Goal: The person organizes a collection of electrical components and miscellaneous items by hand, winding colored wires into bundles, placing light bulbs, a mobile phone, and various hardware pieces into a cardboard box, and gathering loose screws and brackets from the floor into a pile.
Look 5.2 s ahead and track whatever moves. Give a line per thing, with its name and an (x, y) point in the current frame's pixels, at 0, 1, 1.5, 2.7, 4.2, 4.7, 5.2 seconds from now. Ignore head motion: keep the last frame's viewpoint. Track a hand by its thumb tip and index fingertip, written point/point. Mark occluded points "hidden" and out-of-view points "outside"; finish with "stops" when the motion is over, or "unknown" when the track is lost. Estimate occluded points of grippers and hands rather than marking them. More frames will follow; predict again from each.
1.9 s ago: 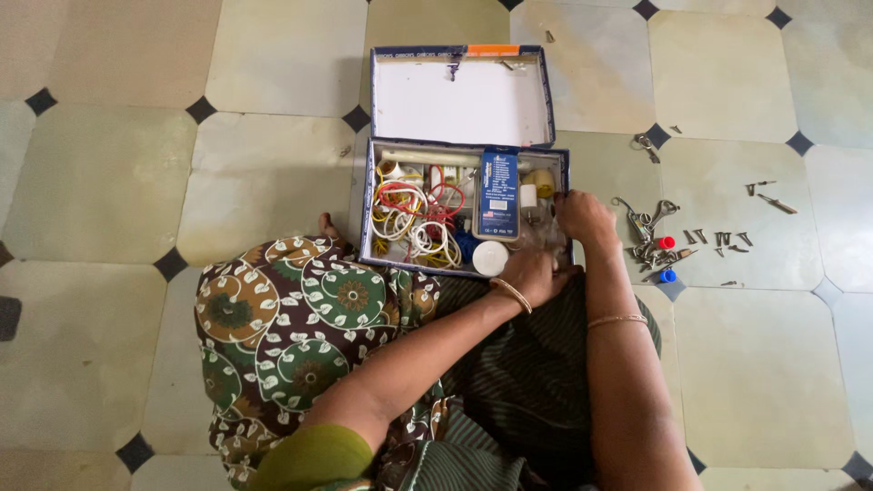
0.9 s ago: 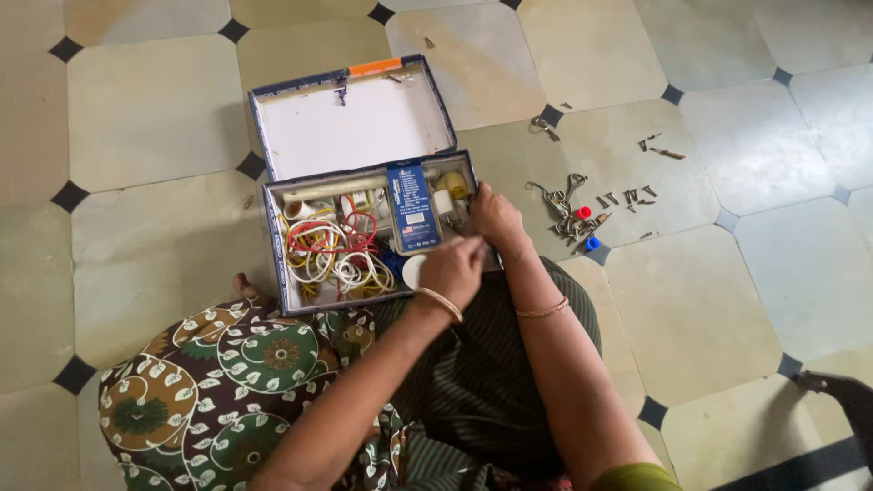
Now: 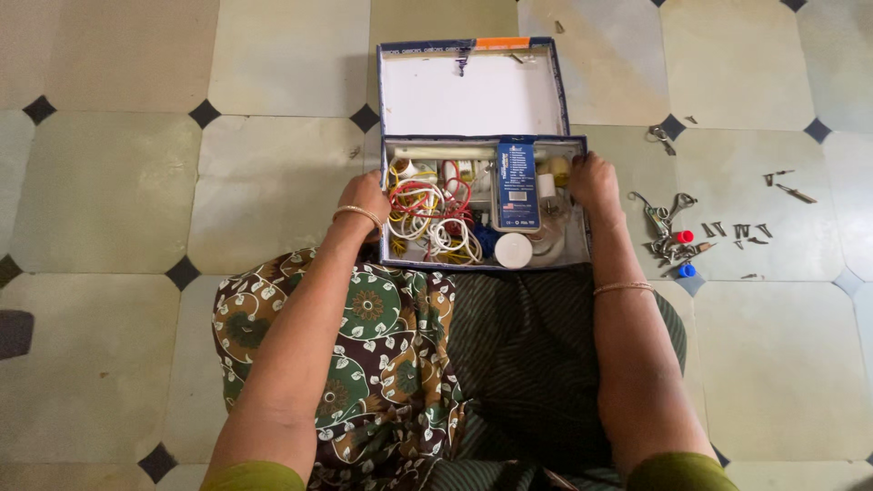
cardboard box with hinged lid: (480, 166) (476, 164) (452, 150) stops
loose screws and metal hardware: (677, 235) (677, 235) (677, 235) (677, 235) (677, 235) (648, 225) (638, 231)
left hand: (379, 192)/(381, 184) (483, 176)/(492, 139) (573, 235)/(581, 224) (584, 243)/(580, 229) (581, 224)/(587, 214) (575, 232)/(576, 224) (565, 236)/(574, 228)
right hand: (577, 156)/(582, 166) (573, 191)/(582, 184) (654, 232)/(702, 215) (657, 153)/(645, 154) (680, 91)/(676, 74) (658, 194)/(646, 186) (607, 249)/(647, 202)

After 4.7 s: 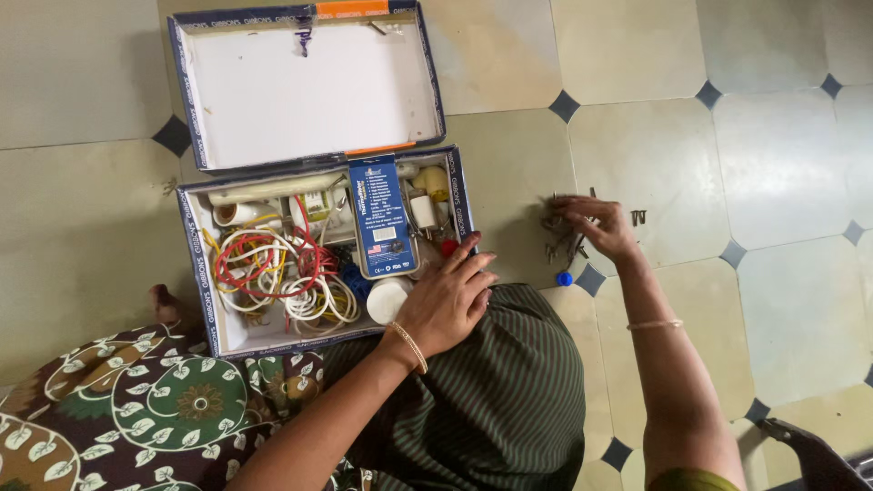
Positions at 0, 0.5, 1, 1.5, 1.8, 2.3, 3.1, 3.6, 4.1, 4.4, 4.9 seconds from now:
loose screws and metal hardware: (566, 229) (557, 241) (568, 225) (520, 201) (413, 235) stops
left hand: (487, 295)/(488, 280) (477, 294)/(488, 281) (481, 291)/(488, 283) (485, 291)/(493, 279) (482, 287)/(494, 275) (482, 287)/(490, 277) (483, 287)/(492, 280) (479, 281)/(493, 274) (463, 279)/(494, 274) (463, 280)/(494, 275) (472, 279)/(494, 276)
right hand: (576, 215)/(563, 205) (526, 277)/(565, 226) (552, 235)/(560, 223) (508, 198)/(505, 186) (478, 204)/(481, 183) (539, 253)/(585, 228) (579, 271)/(568, 258) (568, 217)/(565, 207) (579, 251)/(583, 247) (580, 274)/(591, 263) (585, 266)/(590, 264)

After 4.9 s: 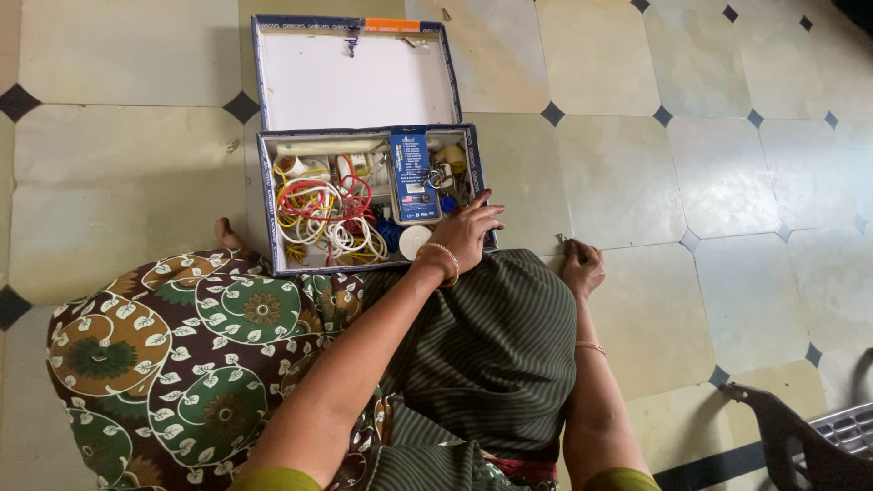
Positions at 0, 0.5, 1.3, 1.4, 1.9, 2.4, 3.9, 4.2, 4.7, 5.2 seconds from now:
blue tempered glass package: (413, 176) (413, 176) (413, 176) (413, 176) (413, 176) (424, 159) (390, 171) stops
tangle of red and white cables: (323, 210) (323, 210) (323, 210) (323, 210) (364, 217) (370, 213) (296, 124) (360, 133) (391, 158) (387, 177)
dark red wire bundle: hidden hidden hidden hidden hidden hidden hidden (441, 118) (452, 135) (428, 145)
yellow wire bundle with white loop: hidden hidden hidden hidden hidden hidden hidden (441, 167) (456, 190) (454, 196)
coiled white cable: hidden hidden hidden hidden hidden hidden (335, 152) (418, 98) (429, 137) (367, 122)
left hand: (479, 232)/(497, 231) (476, 235)/(495, 232) (475, 232)/(495, 229) (476, 232)/(497, 228) (352, 175)/(363, 163) (388, 232)/(383, 169) (225, 90)/(244, 57) (302, 122)/(330, 90) (363, 168)/(370, 143) (349, 199)/(346, 197)
right hand: (570, 241)/(573, 240) (612, 244)/(607, 247) (537, 211)/(538, 213) (529, 180)/(528, 181) (492, 159)/(496, 148) (421, 193)/(433, 140) (378, 200)/(382, 156) (453, 154)/(476, 117) (456, 184)/(485, 129) (449, 219)/(461, 157)

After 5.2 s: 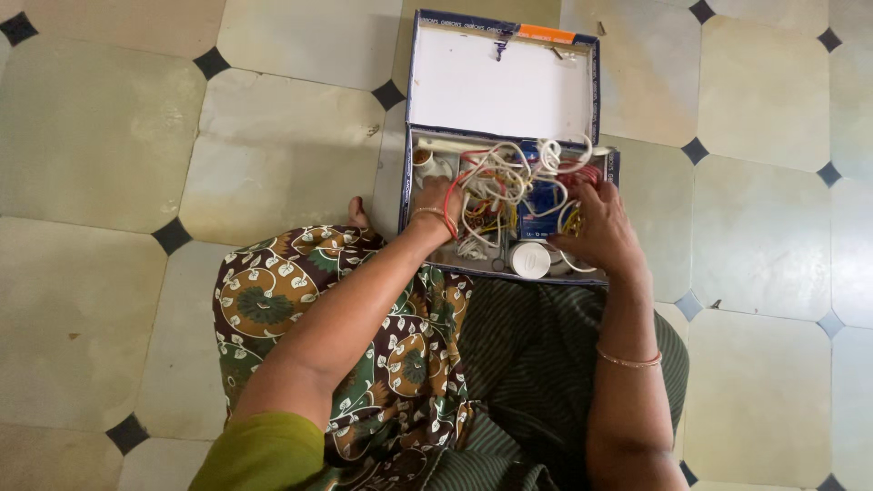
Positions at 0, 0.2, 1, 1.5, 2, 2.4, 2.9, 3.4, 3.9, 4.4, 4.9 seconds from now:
blue tempered glass package: (540, 202) (540, 202) (540, 202) (540, 202) (513, 176) (516, 179) (496, 184) (427, 203) hidden hidden hidden
white smartphone: hidden hidden hidden hidden hidden hidden (393, 190) (425, 233) (403, 213) stops
tangle of red and white cables: (488, 183) (486, 176) (487, 193) (472, 177) (475, 162) (473, 162) (441, 136) (454, 141) (464, 163) (467, 187) (449, 183)
dark red wire bundle: (578, 177) (540, 160) (540, 160) (540, 160) (540, 160) (540, 160) (540, 160) (540, 160) (540, 160) (540, 160) (509, 163)
yellow wire bundle with white loop: (573, 224) (557, 230) (572, 224) (572, 224) (572, 224) (572, 224) (572, 224) (572, 224) (541, 201) (538, 231) (539, 224)
yellow wire bundle: (418, 203) (418, 203) (418, 203) (422, 182) (446, 179) (431, 182) (426, 112) (447, 124) (456, 203) (440, 238) (440, 238)
left hand: (450, 199)/(446, 195) (451, 166)/(448, 174) (483, 198)/(450, 186) (467, 138)/(460, 139) (501, 204)/(477, 112) (478, 170)/(470, 142) (437, 100)/(426, 99) (453, 108)/(442, 105) (481, 200)/(478, 152) (454, 166)/(468, 162) (402, 149)/(395, 148)
right hand: (552, 242)/(580, 182) (536, 248)/(555, 195) (508, 240)/(525, 195) (456, 260)/(437, 238) (495, 235)/(509, 213) (518, 224)/(507, 178) (567, 221)/(569, 170) (476, 229)/(467, 207) (543, 197)/(552, 172) (551, 204)/(555, 190) (542, 177)/(540, 164)

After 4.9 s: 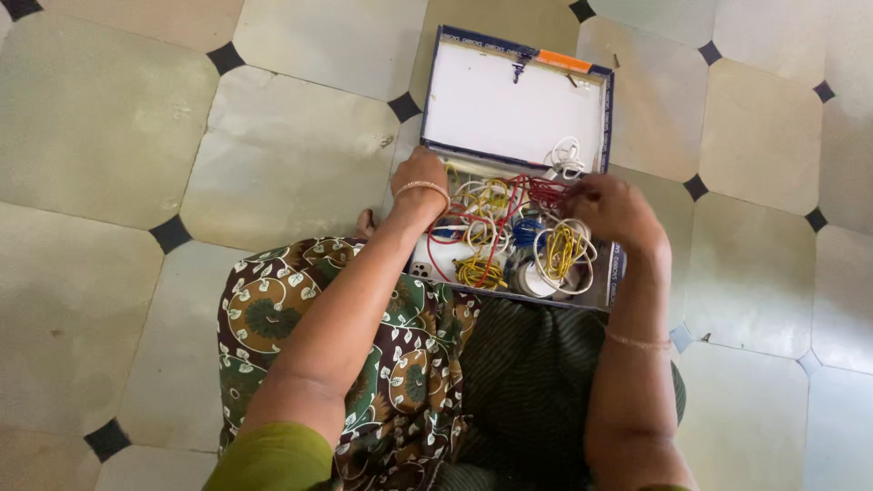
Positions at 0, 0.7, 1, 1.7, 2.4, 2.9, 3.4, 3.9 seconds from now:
white smartphone: (445, 259) (445, 259) (445, 259) (445, 259) (445, 259) (445, 259) (491, 224) (484, 239)
tangle of red and white cables: (480, 211) (480, 211) (486, 209) (497, 155) (494, 187) (519, 190) (527, 170) (532, 185)
dark red wire bundle: (546, 194) (537, 187) (537, 187) (581, 195) (581, 199) (597, 190) (575, 189) (575, 189)
yellow wire bundle with white loop: (562, 252) (558, 255) (555, 257) (591, 241) stops
yellow wire bundle: (479, 273) (479, 273) (479, 273) (479, 273) (494, 251) (566, 206) (550, 204) (550, 204)
coiled white cable: (565, 158) (521, 209) hidden hidden hidden hidden hidden hidden
left hand: (431, 166)/(423, 164) (441, 134)/(429, 105) (508, 246)/(541, 187) (479, 160)/(490, 143) (451, 176)/(469, 138) (466, 198)/(465, 193) (496, 179)/(473, 153) (449, 222)/(460, 207)
right hand: (570, 207)/(567, 194) (497, 240)/(530, 184) (538, 243)/(532, 215) (573, 205)/(581, 188) (487, 243)/(488, 234) (595, 190)/(597, 176) (482, 243)/(491, 206) (514, 234)/(519, 228)

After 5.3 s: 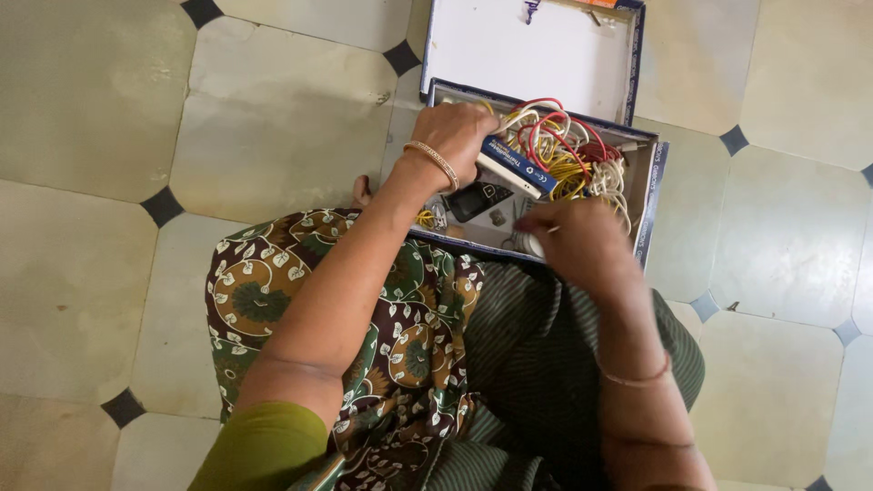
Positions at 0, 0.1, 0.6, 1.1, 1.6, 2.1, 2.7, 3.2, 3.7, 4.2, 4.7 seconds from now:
blue tempered glass package: (518, 166) (517, 170) (475, 171) (480, 198) (531, 234) (554, 240) stops
white smartphone: (507, 177) (508, 181) (475, 184) (474, 206) hidden hidden hidden hidden hidden hidden hidden
tangle of red and white cables: (546, 134) (549, 138) (548, 137) (539, 138) (535, 147) (559, 157) (543, 154) (544, 152) (525, 154) (548, 151) (516, 147)
dark red wire bundle: (592, 155) (592, 155) (592, 155) (592, 155) (592, 155) (592, 155) (592, 155) (592, 155) (592, 155) (609, 169) (657, 139)
yellow wire bundle: (565, 169) (565, 169) (565, 169) (565, 169) (563, 181) (583, 184) (565, 194) stops
small white cord bundle: hidden hidden hidden hidden hidden hidden (516, 210) (620, 194) (483, 221) hidden hidden
left hand: (465, 157)/(490, 137) (471, 151)/(499, 132) (470, 149)/(490, 132) (468, 173)/(472, 162) (462, 226)/(463, 193) (471, 199)/(471, 194) (473, 167)/(494, 155) (487, 174)/(533, 164) (476, 105)/(479, 94) (525, 193)/(558, 153) (473, 165)/(484, 160)
right hand: (537, 226)/(528, 223) (465, 237)/(453, 225) (442, 212)/(419, 197) (542, 255)/(529, 231) (581, 200)/(600, 167) (592, 202)/(615, 171) (517, 228)/(521, 198) (599, 211)/(623, 170) (488, 242)/(491, 194) (644, 173)/(638, 158) (671, 157)/(670, 148)

